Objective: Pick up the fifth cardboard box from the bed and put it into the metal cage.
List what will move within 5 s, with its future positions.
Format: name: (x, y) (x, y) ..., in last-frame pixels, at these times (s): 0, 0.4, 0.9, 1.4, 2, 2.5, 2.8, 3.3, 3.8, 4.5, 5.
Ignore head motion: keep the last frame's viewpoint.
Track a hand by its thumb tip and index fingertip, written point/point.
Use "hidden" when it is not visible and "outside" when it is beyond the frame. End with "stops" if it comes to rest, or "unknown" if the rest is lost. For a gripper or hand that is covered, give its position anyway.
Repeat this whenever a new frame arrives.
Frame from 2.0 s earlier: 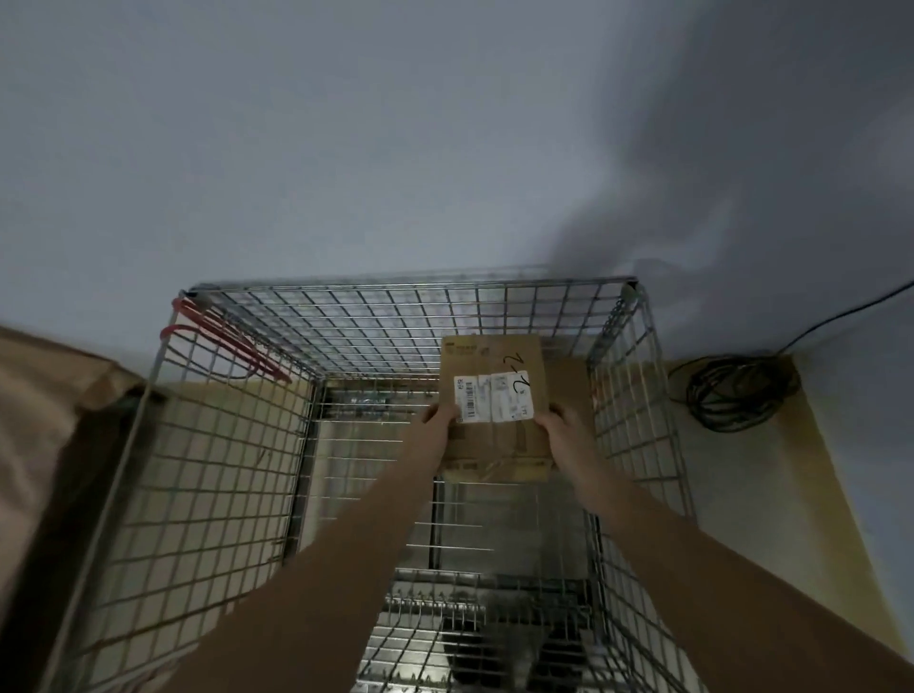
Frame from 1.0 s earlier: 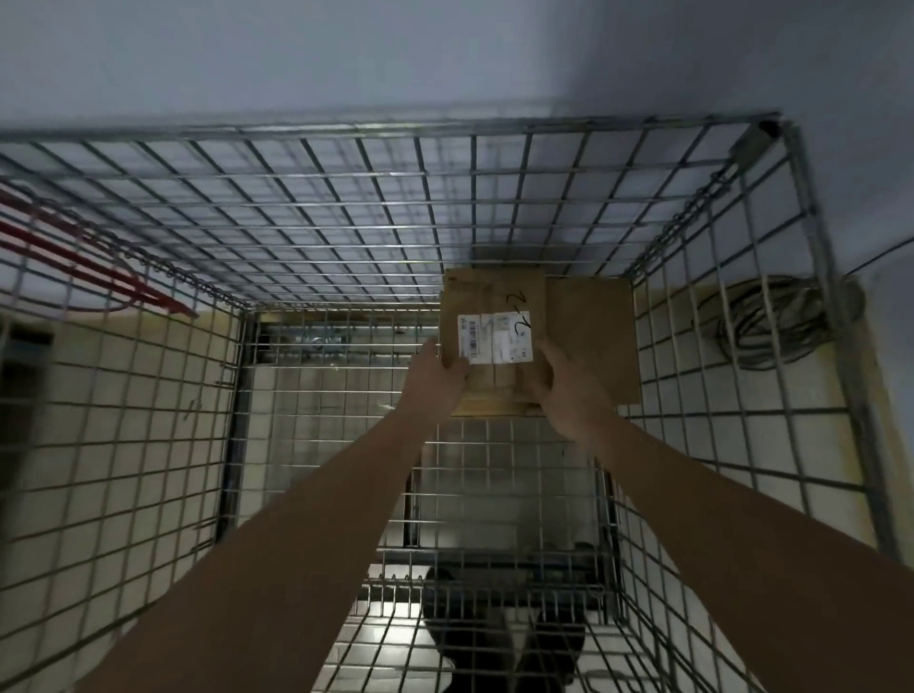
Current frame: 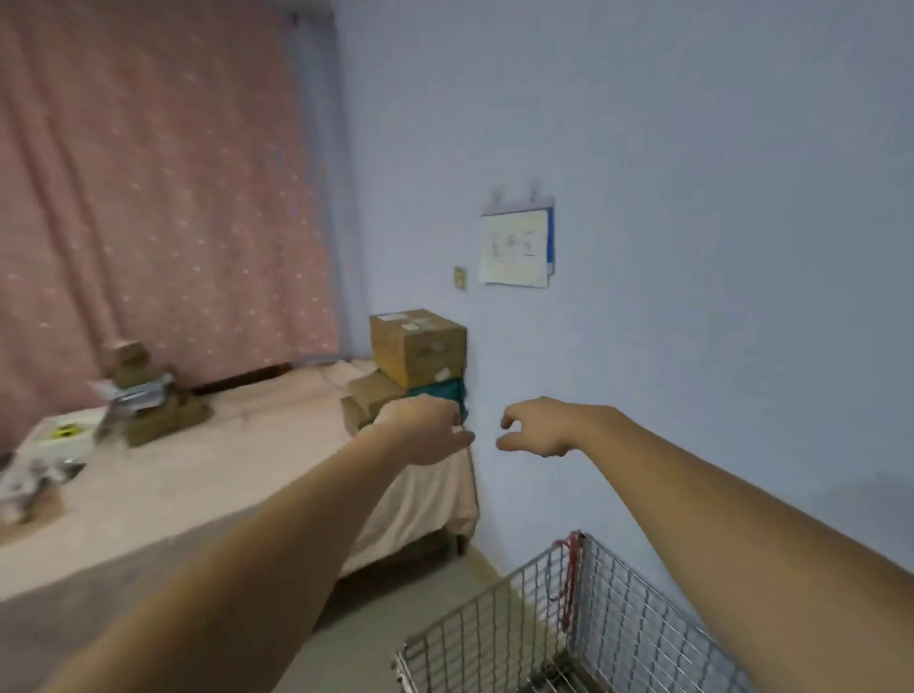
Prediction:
flat plain cardboard box: (376, 389) (376, 389) (376, 389) (376, 389) (376, 389) (376, 389) (376, 389) (370, 394) (350, 382) (387, 366) (363, 438)
left hand: (473, 431)/(452, 427) (217, 427)/(204, 415) (196, 404)/(188, 399) (227, 375)/(221, 373) (291, 360)/(286, 363) (325, 359)/(322, 363) (337, 365)/(336, 371) (354, 375)/(356, 385) (334, 364)/(333, 376) (371, 341)/(374, 356) (359, 381)/(372, 406)
right hand: (496, 439)/(505, 426) (278, 431)/(298, 427) (262, 401)/(280, 398) (285, 381)/(297, 381) (318, 366)/(328, 366) (353, 366)/(362, 369) (370, 377)/(374, 384) (378, 389)/(392, 411) (368, 376)/(377, 392) (399, 358)/(402, 377) (339, 432)/(348, 471)

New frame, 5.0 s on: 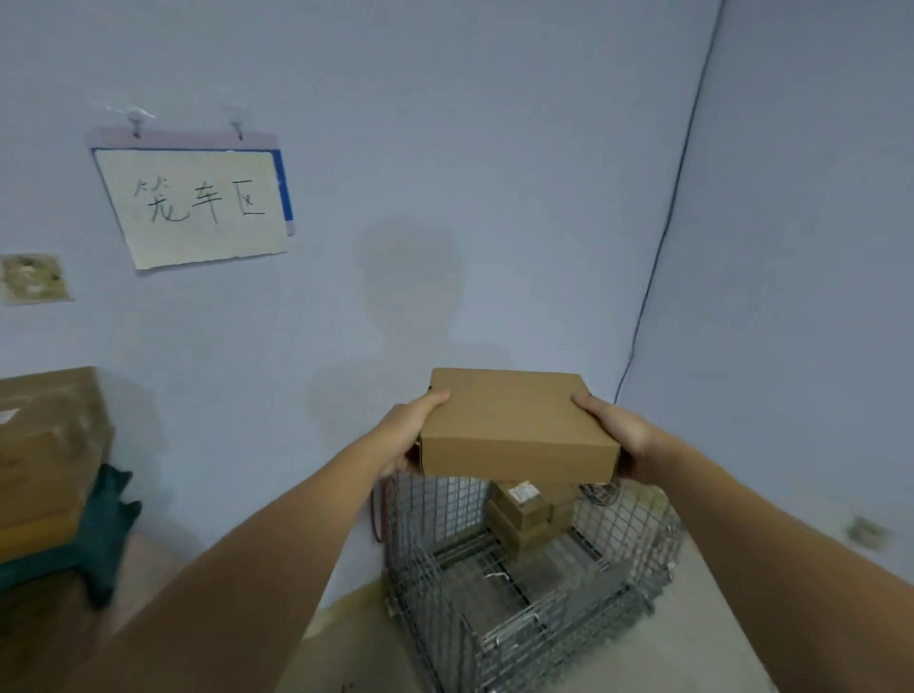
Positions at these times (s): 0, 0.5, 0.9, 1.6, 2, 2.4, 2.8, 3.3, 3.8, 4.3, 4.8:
flat plain cardboard box: (516, 421) (712, 434) (765, 416) (714, 367) (671, 345) (621, 359) (559, 412) (538, 473) (536, 473) (578, 416) hidden
left hand: (447, 392)/(448, 417) (648, 395)/(640, 419) (708, 377)/(700, 401) (675, 349)/(664, 371) (637, 334)/(631, 353) (601, 350)/(593, 372) (539, 412)/(532, 427) (518, 474)/(511, 485) (518, 479)/(507, 490) (536, 391)/(527, 400) (568, 355)/(556, 370)
right hand: (573, 396)/(573, 427) (784, 414)/(776, 448) (830, 402)/(821, 434) (749, 349)/(743, 370) (691, 330)/(691, 344) (628, 342)/(621, 352) (570, 400)/(569, 403) (552, 468)/(556, 464) (548, 464)/(553, 457) (556, 393)/(556, 396) (568, 336)/(551, 342)

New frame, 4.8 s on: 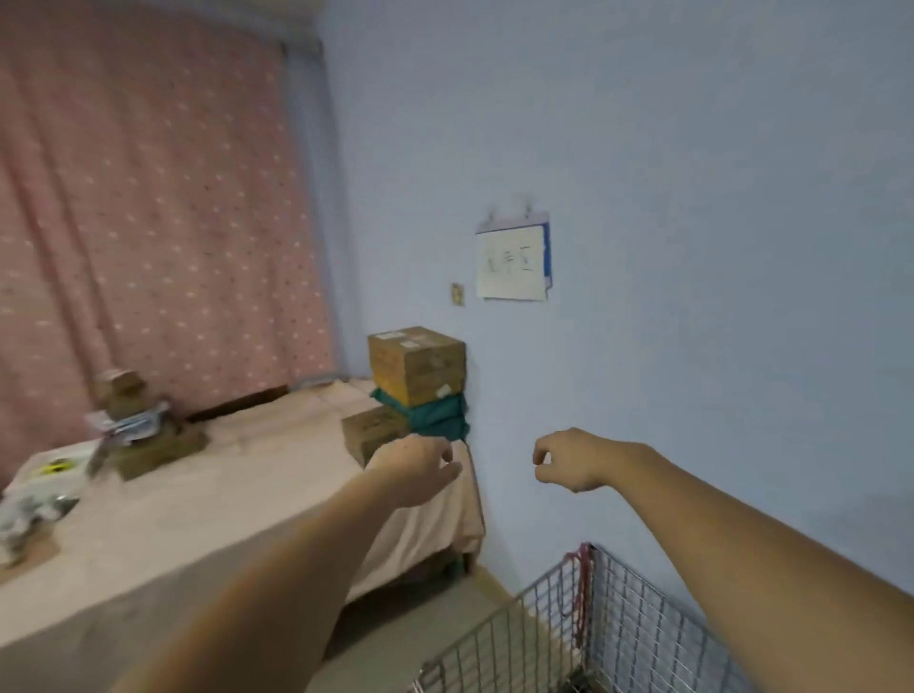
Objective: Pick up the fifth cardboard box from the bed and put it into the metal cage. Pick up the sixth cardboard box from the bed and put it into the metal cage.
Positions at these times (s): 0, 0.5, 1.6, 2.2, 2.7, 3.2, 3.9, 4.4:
cardboard box with green logo: (373, 432) (373, 432) (373, 432) (373, 432) (373, 432) (370, 433) (334, 406) (355, 385)
left hand: (460, 463)/(445, 466) (217, 470)/(210, 464) (268, 388)/(265, 388) (321, 383)/(318, 390) (338, 407)/(338, 411) (356, 413)/(355, 430) (315, 377)/(320, 394) (337, 356)/(350, 376)
right hand: (540, 471)/(542, 470) (306, 460)/(324, 462) (306, 392)/(314, 394) (347, 394)/(355, 397) (375, 416)/(382, 422) (378, 425)/(390, 440) (348, 386)/(358, 408) (366, 361)/(372, 378)

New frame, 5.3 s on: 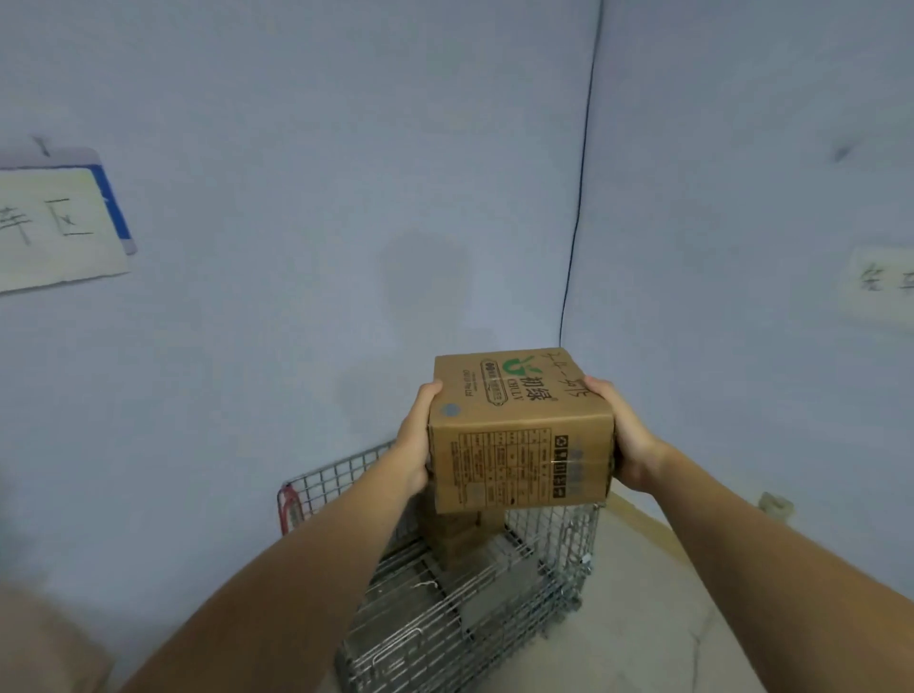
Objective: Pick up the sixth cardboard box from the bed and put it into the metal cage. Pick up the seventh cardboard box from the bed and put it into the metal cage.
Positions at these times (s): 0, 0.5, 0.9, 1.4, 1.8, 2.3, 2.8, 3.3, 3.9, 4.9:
cardboard box with green logo: (518, 426) (604, 384) (616, 369) (526, 371) (489, 394) (467, 441) (466, 454) (473, 451) (473, 451) hidden
left hand: (440, 382)/(468, 405) (548, 351)/(561, 368) (574, 346)/(574, 361) (492, 359)/(496, 369) (459, 390)/(458, 406) (443, 446)/(442, 456) (445, 462)/(442, 471) (441, 416)/(432, 424) (448, 365)/(427, 377) (299, 614)/(250, 664)
right hand: (586, 378)/(554, 404) (661, 356)/(634, 372) (660, 344)/(637, 358) (550, 351)/(542, 368) (509, 380)/(506, 389) (485, 431)/(484, 440) (486, 445)/(485, 447) (480, 399)/(478, 402) (473, 346)/(464, 347) (329, 479)/(314, 480)

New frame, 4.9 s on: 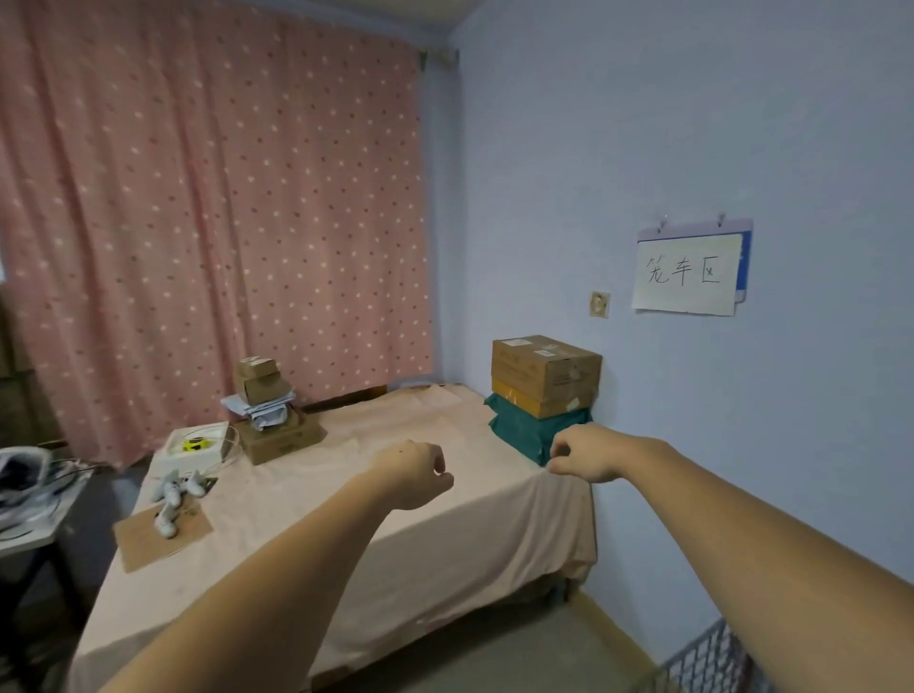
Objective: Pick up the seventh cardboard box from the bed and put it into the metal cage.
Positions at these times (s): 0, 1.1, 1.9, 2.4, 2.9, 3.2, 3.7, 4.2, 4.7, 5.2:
large cardboard box marked 2-4: (546, 370) (546, 370) (546, 370) (542, 375) (541, 373) (549, 374) (587, 408) (616, 474) (662, 625) outside
left hand: (451, 472)/(438, 469) (456, 376)/(453, 375) (499, 344)/(490, 351) (515, 338)/(508, 347) (501, 327)/(502, 338) (510, 331)/(514, 340) (540, 352)/(543, 361) (578, 386)/(585, 402) (622, 463)/(629, 490) (751, 561)/(758, 592)
right hand: (547, 466)/(556, 468) (519, 390)/(524, 395) (545, 348)/(549, 351) (556, 350)/(573, 373) (563, 347)/(566, 365) (569, 345)/(574, 364) (608, 377)/(615, 402) (623, 440)/(638, 472) (672, 627)/(684, 661) outside

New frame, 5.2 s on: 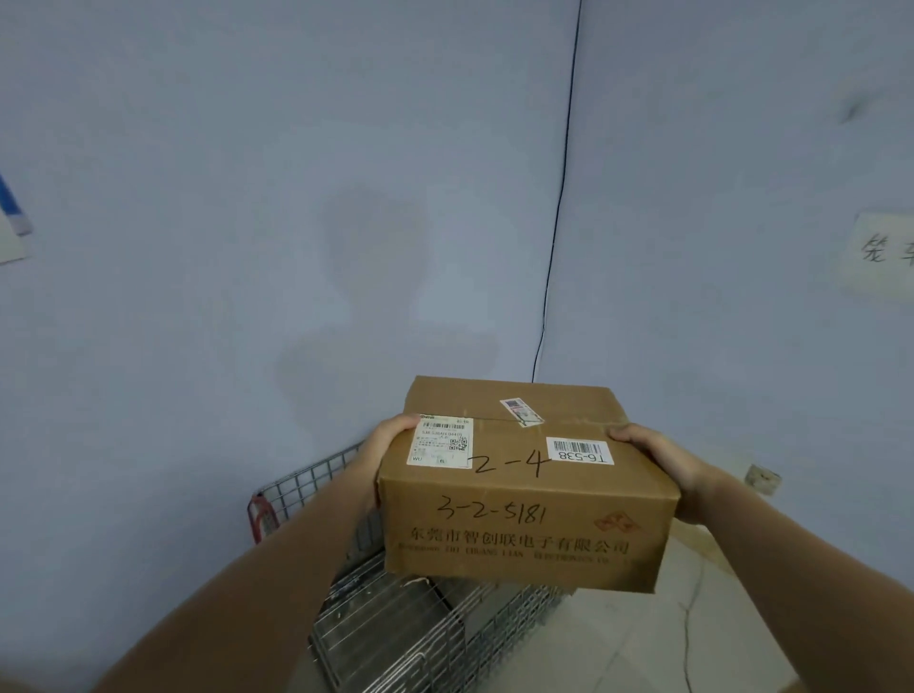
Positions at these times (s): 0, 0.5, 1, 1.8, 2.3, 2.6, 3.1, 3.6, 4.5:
large cardboard box marked 2-4: (523, 479) (555, 416) (518, 384) (489, 437) (493, 509) (493, 528) (492, 543) (493, 543) (554, 448)
left hand: (423, 421)/(434, 435) (479, 379)/(481, 393) (458, 378)/(450, 388) (449, 447)/(441, 455) (457, 530)/(456, 530) (461, 548)/(461, 553) (465, 563)/(463, 567) (471, 558)/(461, 560) (453, 426)/(426, 440)
right hand: (608, 432)/(593, 452) (616, 381)/(606, 399) (556, 354)/(551, 367) (515, 415)/(510, 421) (520, 483)/(516, 483) (511, 501)/(514, 500) (515, 523)/(515, 509) (518, 535)/(510, 525) (482, 405)/(477, 406)

